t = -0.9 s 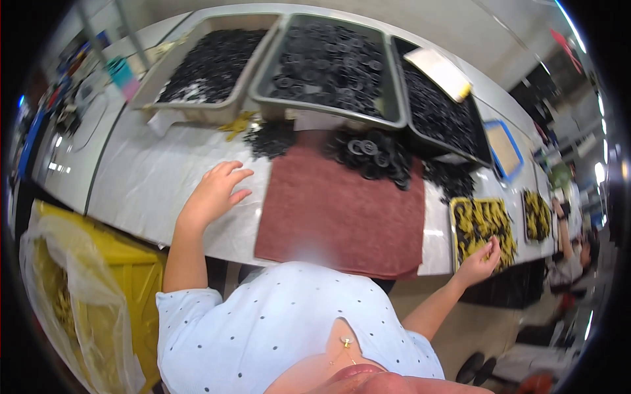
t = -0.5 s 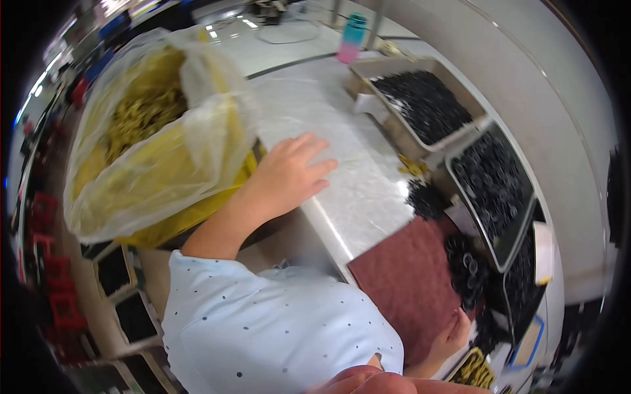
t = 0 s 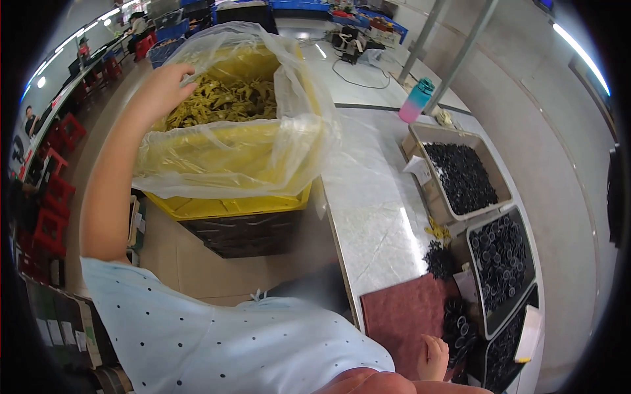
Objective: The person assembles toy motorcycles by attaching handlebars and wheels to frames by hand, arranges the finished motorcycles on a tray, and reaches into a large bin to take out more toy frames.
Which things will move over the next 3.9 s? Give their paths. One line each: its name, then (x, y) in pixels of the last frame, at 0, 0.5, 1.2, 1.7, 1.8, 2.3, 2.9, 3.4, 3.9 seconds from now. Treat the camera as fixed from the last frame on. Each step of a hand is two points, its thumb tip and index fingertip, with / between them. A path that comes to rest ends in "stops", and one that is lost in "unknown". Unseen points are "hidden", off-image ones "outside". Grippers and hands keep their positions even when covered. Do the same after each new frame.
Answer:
handful of olive-yellow toy motorcycle frames: hidden hidden hidden hidden hidden hidden hidden (209, 94) (314, 53)
left hand: (192, 87)/(191, 71) (207, 116)/(207, 87) (207, 114)/(215, 82) (208, 113)/(206, 80) (203, 110)/(202, 83) (202, 104)/(207, 80) (197, 103)/(208, 81) (208, 110)/(212, 87) (324, 59)/(335, 37)
right hand: (425, 348)/(424, 339) (407, 321)/(405, 311) (376, 298)/(374, 289) (374, 294)/(373, 285) (374, 292)/(373, 284) (375, 292)/(374, 283) (374, 290)/(373, 282) (374, 292)/(374, 286) (369, 290)/(369, 282)

